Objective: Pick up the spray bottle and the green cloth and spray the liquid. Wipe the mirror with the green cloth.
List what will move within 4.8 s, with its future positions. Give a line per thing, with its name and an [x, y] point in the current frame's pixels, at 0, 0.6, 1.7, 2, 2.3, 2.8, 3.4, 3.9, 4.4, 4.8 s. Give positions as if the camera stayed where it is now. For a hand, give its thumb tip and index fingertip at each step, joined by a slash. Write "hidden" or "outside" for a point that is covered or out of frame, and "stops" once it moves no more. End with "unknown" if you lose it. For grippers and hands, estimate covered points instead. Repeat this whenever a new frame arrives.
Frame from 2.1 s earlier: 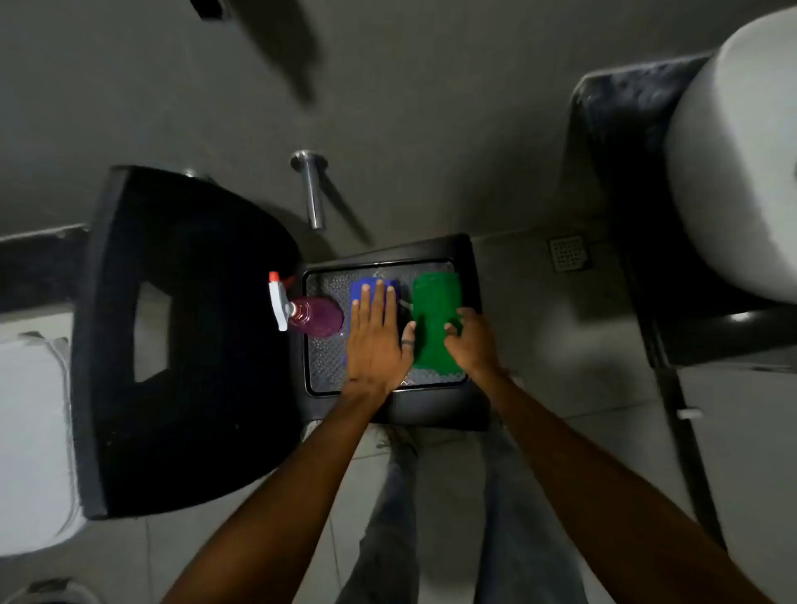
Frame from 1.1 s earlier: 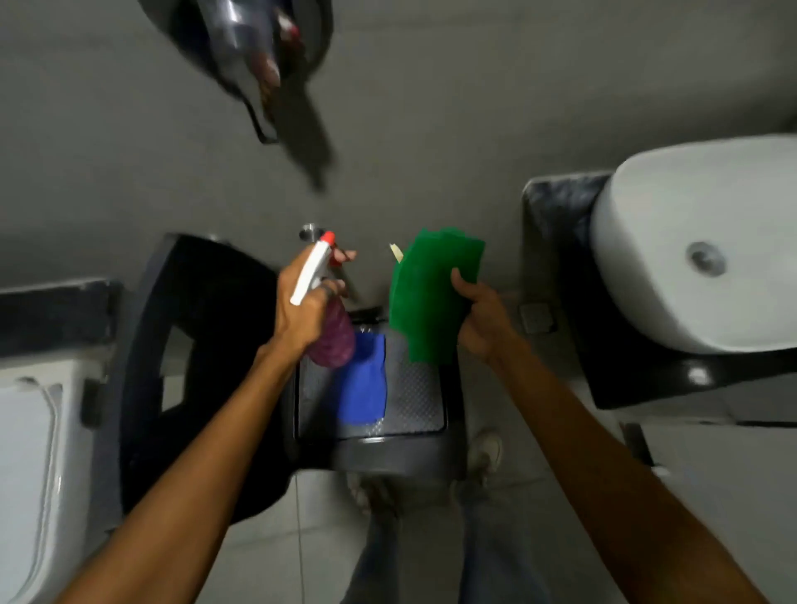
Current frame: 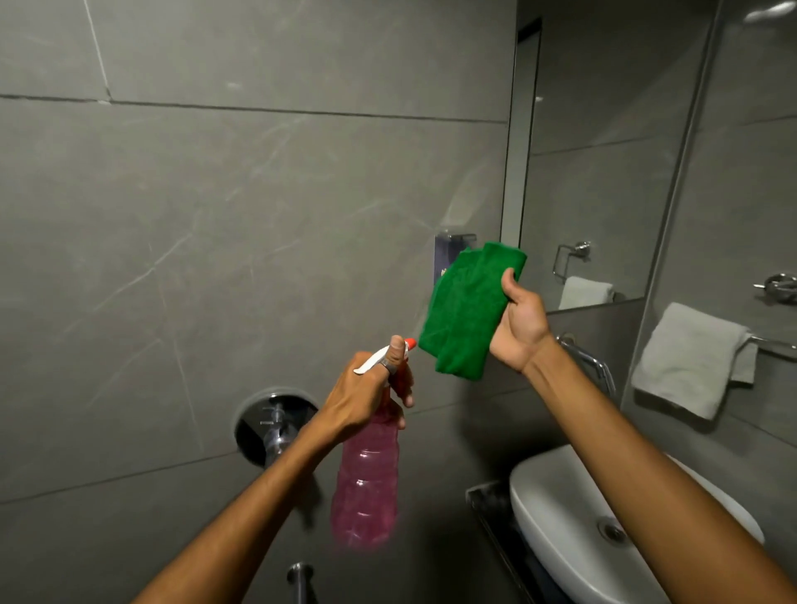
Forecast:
pink spray bottle: [369, 458] [390, 451] outside outside outside stops
green cloth: [471, 309] [472, 324] [413, 595] outside [438, 545] [546, 372] [519, 262] [613, 270] [613, 263] [520, 230]
left hand: [403, 332]/[417, 382] [401, 327]/[423, 338] outside outside [386, 564]/[416, 568] [527, 360]/[500, 371] [496, 181]/[492, 137] stops
right hand: [504, 270]/[462, 275] [502, 287]/[464, 291] [440, 559]/[411, 562] [449, 569]/[418, 571] [467, 505]/[433, 507] [577, 360]/[538, 345] [499, 263]/[507, 237] [610, 261]/[619, 245] [612, 250]/[625, 233] [497, 224]/[506, 196]

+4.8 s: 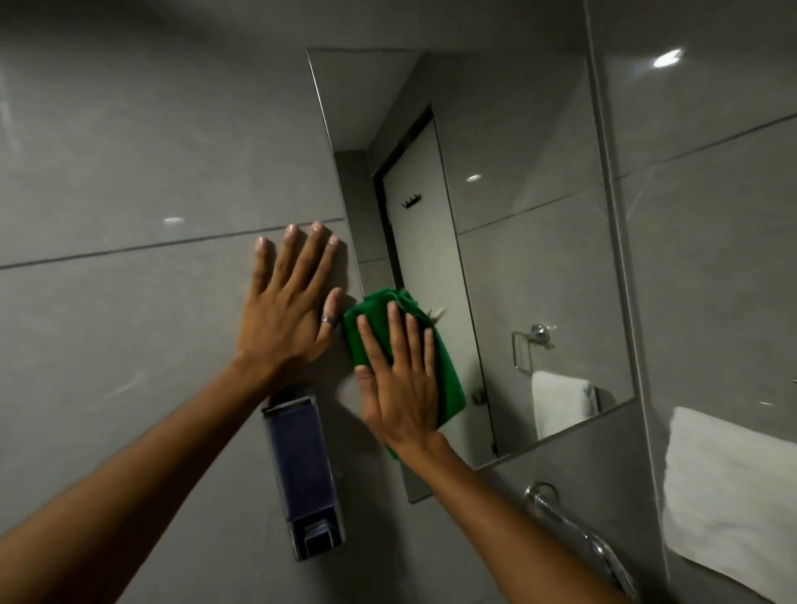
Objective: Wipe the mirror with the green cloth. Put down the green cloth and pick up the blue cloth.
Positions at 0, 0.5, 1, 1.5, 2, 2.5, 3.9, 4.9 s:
green cloth: [403, 361] [493, 251] [542, 257] [375, 149] [520, 112] [542, 202] outside outside
left hand: [340, 295]/[328, 240] [324, 232]/[319, 176] [326, 230]/[312, 170] [324, 228]/[295, 167] stops
right hand: [366, 360]/[371, 316] [475, 238]/[483, 198] [526, 238]/[540, 204] [331, 148]/[333, 95] [498, 81]/[510, 51] [534, 180]/[541, 153] outside outside

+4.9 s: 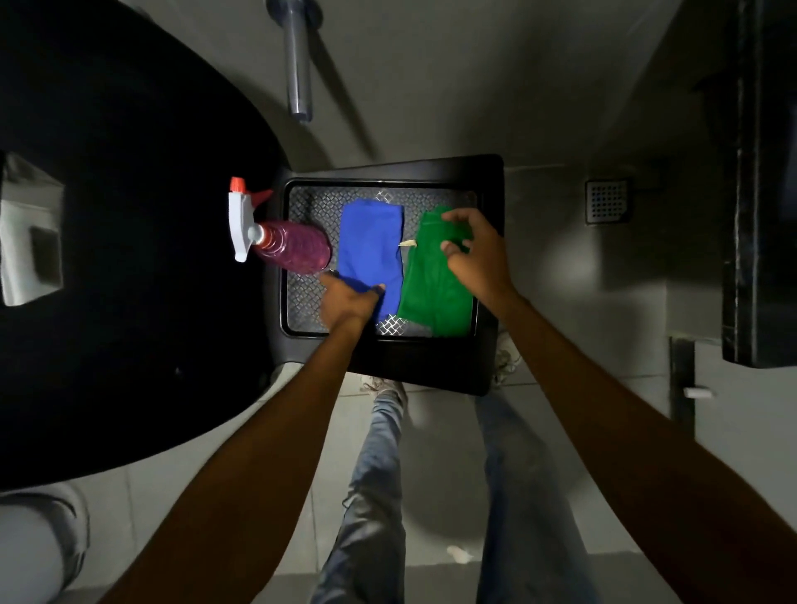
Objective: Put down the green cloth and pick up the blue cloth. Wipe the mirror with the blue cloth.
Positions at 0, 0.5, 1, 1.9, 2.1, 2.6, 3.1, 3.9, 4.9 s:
green cloth: [438, 274] [539, 337] stops
blue cloth: [370, 255] [432, 208] hidden hidden hidden hidden hidden hidden hidden
left hand: [384, 287]/[340, 284] [428, 194]/[426, 178] unknown
right hand: [449, 249]/[447, 223] [505, 223]/[494, 209] unknown

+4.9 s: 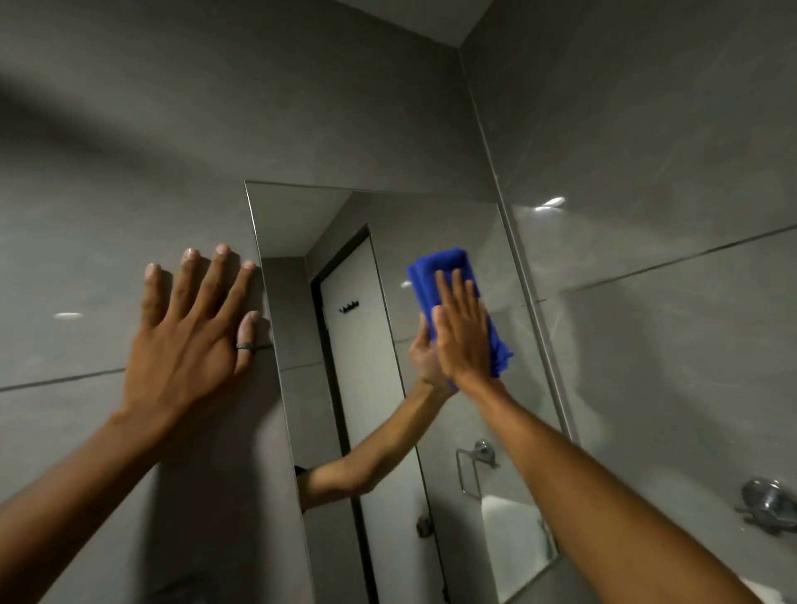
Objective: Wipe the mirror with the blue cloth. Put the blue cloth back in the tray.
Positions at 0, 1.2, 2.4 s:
blue cloth: [456, 311] [322, 339] hidden
left hand: [253, 320]/[241, 261] [221, 393]/[212, 330] unknown
right hand: [437, 310]/[447, 278] [302, 361]/[290, 315] unknown

